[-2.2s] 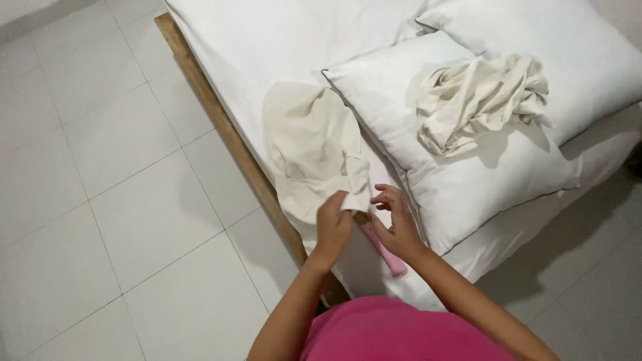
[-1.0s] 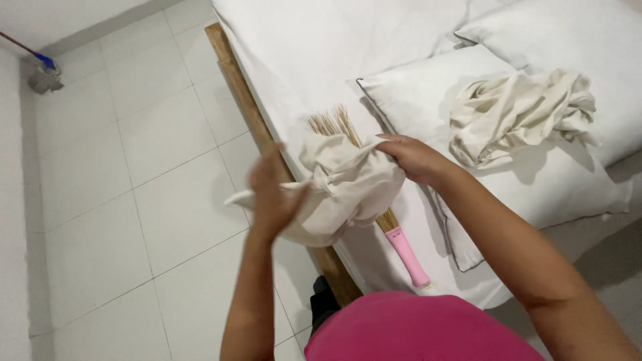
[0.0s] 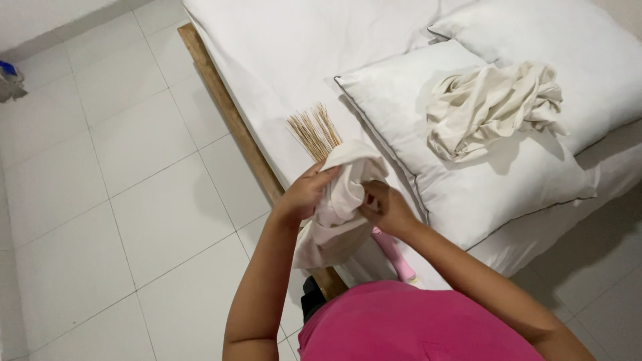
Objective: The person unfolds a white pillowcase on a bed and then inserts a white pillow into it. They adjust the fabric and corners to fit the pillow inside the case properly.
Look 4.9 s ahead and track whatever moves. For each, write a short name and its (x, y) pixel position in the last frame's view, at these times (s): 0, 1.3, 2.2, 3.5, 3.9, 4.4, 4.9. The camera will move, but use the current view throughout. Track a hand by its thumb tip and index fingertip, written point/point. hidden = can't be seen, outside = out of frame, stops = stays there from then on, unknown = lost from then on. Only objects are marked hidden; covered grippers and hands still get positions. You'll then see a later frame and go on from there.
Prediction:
off-white pillowcase: (339, 206) (335, 207) (368, 209) (338, 201) (350, 204) (359, 198) (367, 218)
left hand: (335, 167)/(345, 160) (322, 174)/(327, 170) (368, 218)/(358, 190) (315, 138)/(327, 141) (349, 149)/(360, 152) (339, 175)/(317, 144) (367, 193)/(366, 180)
right hand: (363, 207)/(360, 200) (361, 228)/(364, 209) (394, 177)/(377, 181) (367, 239)/(359, 232) (366, 210)/(378, 185) (407, 169)/(401, 178) (410, 181)/(394, 186)

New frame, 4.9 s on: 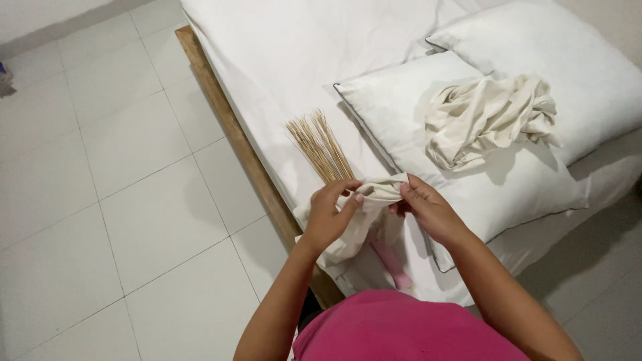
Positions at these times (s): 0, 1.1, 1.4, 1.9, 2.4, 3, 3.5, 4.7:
off-white pillowcase: (361, 221) (365, 230) (372, 222) (376, 192) (379, 186) (368, 202) (321, 208) (328, 100)
left hand: (362, 195)/(360, 183) (389, 182)/(388, 184) (367, 199)/(360, 198) (304, 158)/(303, 162) (257, 169)/(254, 164) (264, 173)/(265, 170) (195, 154)/(206, 158) (141, 48)/(160, 59)
right hand: (403, 184)/(388, 189) (397, 196)/(395, 198) (425, 179)/(423, 181) (513, 138)/(509, 140) (572, 123)/(564, 126) (526, 136)/(525, 139) (456, 191)/(451, 175) outside

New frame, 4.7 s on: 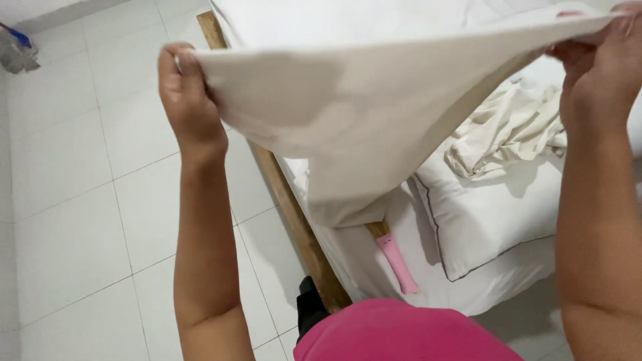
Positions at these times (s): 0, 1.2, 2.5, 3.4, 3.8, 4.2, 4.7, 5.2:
off-white pillowcase: (361, 115) (353, 176) (437, 224) (439, 230) (496, 191) (522, 173) stops
off-white pillowcase: (505, 130) (505, 130) (505, 130) (505, 130) (505, 130) (505, 130) (585, 104) (529, 151)
left hand: (184, 51)/(201, 62) (292, 118)/(280, 118) (461, 328)/(443, 323) (422, 192)/(420, 181) (411, 200)/(417, 201) (441, 188)/(441, 185) (493, 168)/(491, 154) (404, 182)/(408, 177)
right hand: (626, 21)/(593, 16) (432, 153)/(444, 161) (522, 220)/(530, 224) (513, 292)/(557, 295) (613, 230)/(604, 225) (615, 140)/outside (522, 171)/(528, 169) (459, 206)/(474, 195)

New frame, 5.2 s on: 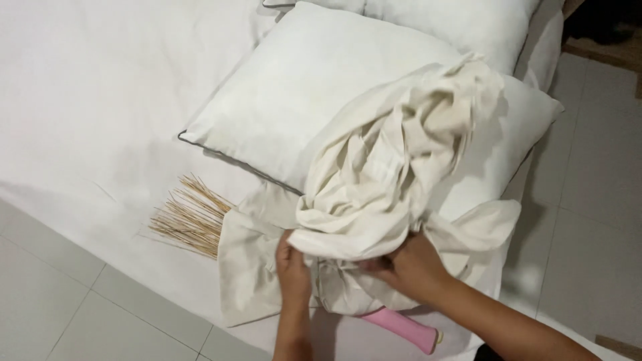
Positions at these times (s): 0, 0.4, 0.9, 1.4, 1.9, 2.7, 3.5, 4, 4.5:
off-white pillowcase: (386, 160) (347, 181) (377, 188) (372, 209) (358, 249) (373, 251) (422, 315) outside (403, 347)
left hand: (296, 242)/(298, 229) (172, 271)/(171, 260) (333, 211)/(320, 183) (373, 279)/(380, 258) (355, 311)/(367, 288) (233, 250)/(240, 235) (366, 296)/(382, 277) outside (326, 264)/(346, 262)
right hand: (361, 266)/(369, 235) (420, 211)/(443, 174) (445, 235)/(453, 221) (403, 252)/(406, 215) (387, 322)/(376, 265) (494, 212)/(471, 199) (531, 317)/(529, 301) outside/(510, 334) outside/(421, 348)

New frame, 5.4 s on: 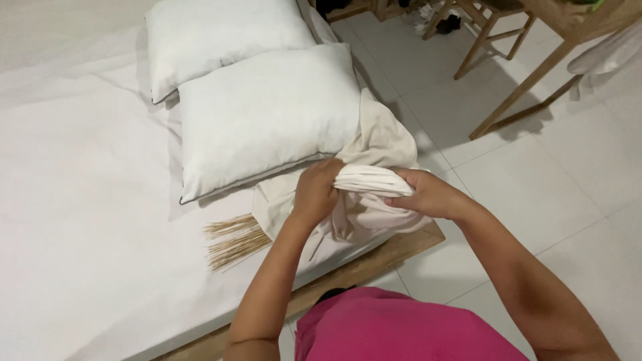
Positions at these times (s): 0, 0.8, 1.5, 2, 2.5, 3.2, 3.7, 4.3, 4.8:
off-white pillowcase: (373, 196) (372, 270) (174, 266) (118, 264) (117, 235) (111, 262) (109, 253) (94, 253) (74, 271)
left hand: (337, 178)/(348, 168) (345, 250)/(360, 243) (164, 229)/(184, 221) (95, 234)/(116, 222) (47, 207)/(15, 206) (88, 246)/(89, 238) outside outside outside
right hand: (385, 204)/(377, 184) (398, 249)/(391, 233) (173, 266)/(173, 259) (141, 233)/(138, 230) (194, 198)/(190, 196) (156, 225)/(156, 223) (181, 271)/(186, 254) (159, 229)/(157, 197) (142, 270)/(132, 233)

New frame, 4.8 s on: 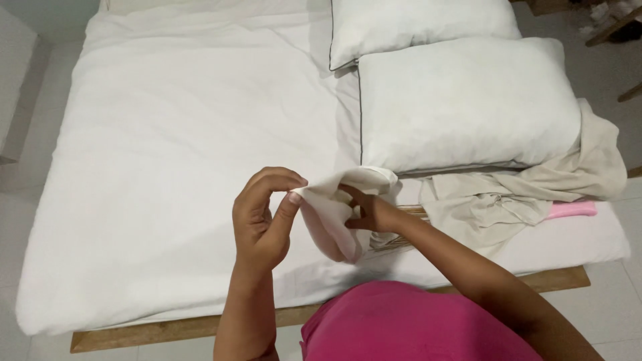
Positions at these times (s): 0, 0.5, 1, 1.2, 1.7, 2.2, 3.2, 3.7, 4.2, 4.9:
off-white pillowcase: (341, 209) (368, 177) (362, 195) (362, 192) (358, 188) (356, 189) (360, 190) (401, 205) (353, 228) (272, 89)
left hand: (296, 191)/(298, 188) (225, 138)/(226, 146) (322, 202)/(315, 182) (368, 214)/(369, 222) (359, 196)/(357, 201) (380, 216)/(387, 207) (396, 222)/(392, 206) (315, 176)/(321, 167) (204, 192)/(208, 189) (82, 145)/(92, 148)
right hand: (346, 225)/(339, 187) (451, 115)/(446, 110) (402, 159)/(398, 159) (401, 173)/(402, 160) (406, 206)/(412, 186) (403, 221)/(402, 209) (437, 210)/(436, 206) (537, 214)/(534, 200) (530, 181)/(514, 191) (465, 58)/(466, 75)

